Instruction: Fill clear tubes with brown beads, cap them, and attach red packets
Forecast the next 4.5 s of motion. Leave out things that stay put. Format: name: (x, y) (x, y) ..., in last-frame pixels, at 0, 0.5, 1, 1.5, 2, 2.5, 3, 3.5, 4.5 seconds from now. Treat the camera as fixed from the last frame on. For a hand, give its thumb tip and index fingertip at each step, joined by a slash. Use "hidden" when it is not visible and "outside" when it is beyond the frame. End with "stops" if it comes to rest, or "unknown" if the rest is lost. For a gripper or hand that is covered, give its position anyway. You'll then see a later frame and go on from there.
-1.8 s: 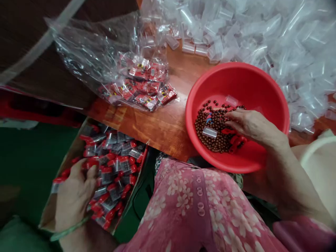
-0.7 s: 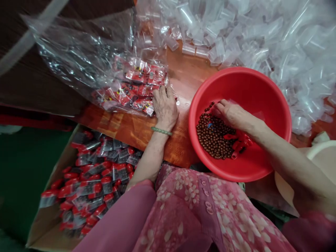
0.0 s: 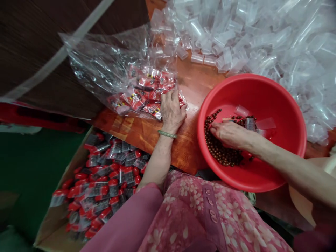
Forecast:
clear plastic tube: (215, 128) (223, 141) (245, 146) (246, 146) (238, 139) (237, 137) (239, 139) (235, 133) (229, 131)
red tube cap: hidden hidden hidden hidden hidden hidden (256, 132) (284, 135) hidden
left hand: (188, 103)/(181, 91) (188, 103)/(182, 93) (237, 141)/(231, 117) (250, 150)/(245, 135) (245, 139)/(236, 131) (234, 117)/(241, 128) (244, 134)/(244, 130) (253, 145)/(237, 124) (241, 139)/(233, 124)
right hand: (221, 134)/(215, 134) (220, 152)/(209, 140) (248, 160)/(236, 136) (255, 163)/(255, 147) (246, 161)/(240, 154) (243, 144)/(240, 145) (263, 132)/(263, 126) (286, 138)/(290, 129) (235, 154)/(233, 149)

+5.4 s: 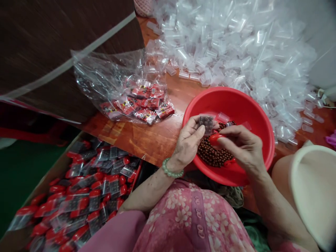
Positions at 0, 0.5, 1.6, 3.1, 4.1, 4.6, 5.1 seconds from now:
clear plastic tube: (206, 125) (210, 128) (212, 127) (210, 127) (125, 141) hidden hidden
red tube cap: (215, 139) (212, 112) (217, 116) (214, 117) (122, 129) hidden hidden
left hand: (210, 125)/(210, 120) (210, 124)/(211, 121) (212, 129)/(214, 120) (215, 129)/(214, 123) (132, 141)/(117, 126) (115, 151)/(108, 138) (195, 125)/(197, 114)
right hand: (218, 140)/(219, 134) (216, 108)/(215, 104) (220, 116)/(221, 114) (205, 136)/(211, 108) (209, 128)/(203, 121) (203, 135)/(195, 134) (226, 120)/(229, 119)

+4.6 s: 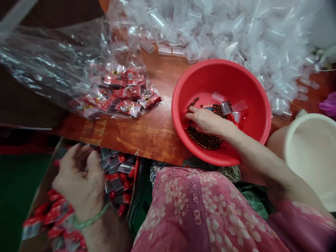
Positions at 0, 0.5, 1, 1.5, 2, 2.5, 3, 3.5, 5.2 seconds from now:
clear plastic tube: (218, 97) (218, 96) (211, 99) (212, 94) (208, 97) (197, 118) (199, 128) (210, 112) (200, 100)
left hand: (100, 153)/(86, 141) (183, 111)/(184, 98) (188, 111)/(190, 101) (187, 112)/(191, 106) (187, 111)/(191, 106) (187, 110)/(191, 107) (188, 111)/(192, 107) (210, 123)/(212, 102) (203, 113)/(205, 101)
right hand: (196, 120)/(188, 120) (220, 100)/(222, 98) (209, 105)/(209, 99) (209, 96)/(207, 92) (209, 100)/(208, 97) (201, 121)/(196, 126) (202, 136)/(193, 130) (217, 125)/(201, 108) unknown

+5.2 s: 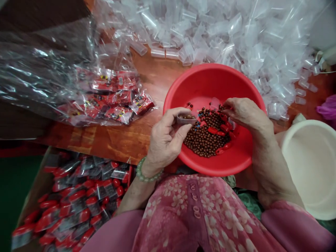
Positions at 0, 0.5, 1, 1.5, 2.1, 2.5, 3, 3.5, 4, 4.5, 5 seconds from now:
clear plastic tube: (186, 119) (178, 117) (180, 116) (176, 112) (172, 111) (187, 116) (193, 119) (196, 119) (191, 120) (196, 122) (193, 124)
red tube cap: hidden hidden (198, 117) (196, 116) (196, 114) (199, 109) (212, 100) (199, 109) (194, 103) (197, 108) (191, 104)
left hand: (192, 128)/(193, 116) (186, 122)/(183, 111) (196, 119)/(186, 113) (191, 114)/(181, 109) (187, 111)/(178, 108) (196, 117)/(193, 114) (204, 123)/(201, 118) (207, 126)/(205, 121) (192, 98)/(207, 110) (187, 81)/(216, 102) (202, 103)/(207, 109)

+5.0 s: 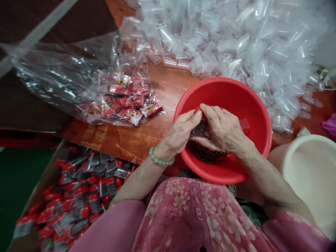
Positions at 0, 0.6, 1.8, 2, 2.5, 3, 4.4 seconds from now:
clear plastic tube: (200, 130) (200, 144) hidden hidden hidden hidden hidden
red tube cap: (200, 112) (194, 129) hidden hidden hidden hidden hidden
red plastic basin: (223, 130) (223, 130) (223, 130) (223, 130) (223, 130) (221, 125) (223, 120)
left hand: (210, 112)/(214, 117) (206, 127)/(207, 133) (118, 163)/(119, 159) (129, 159)/(127, 153) (159, 111)/(160, 105) (195, 73)/(192, 88) (201, 94)/(204, 86)
right hand: (192, 135)/(196, 107) (191, 146)/(191, 129) (202, 116)/(200, 112) (209, 123)/(210, 121) (211, 144)/(214, 146) (206, 147)/(210, 149) unknown

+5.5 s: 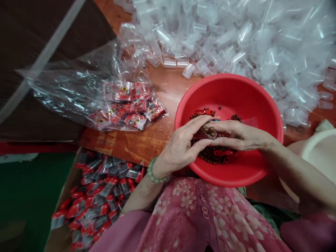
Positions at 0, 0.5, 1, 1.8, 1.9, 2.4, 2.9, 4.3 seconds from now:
clear plastic tube: (208, 132) (207, 128) (205, 132) (207, 128) (207, 127) (206, 126) (206, 125) (205, 128)
left hand: (209, 141)/(214, 118) (212, 136)/(212, 128) (209, 137)/(213, 129) (211, 134)/(213, 126) (211, 134)/(212, 125) (213, 139)/(212, 120) (213, 138)/(217, 119) (214, 138)/(215, 128)
right hand: (211, 143)/(205, 142) (211, 138)/(208, 127) (209, 141)/(209, 134) (212, 140)/(207, 128) (212, 139)/(206, 129) (210, 133)/(208, 120) (212, 135)/(208, 115) (211, 139)/(214, 123)

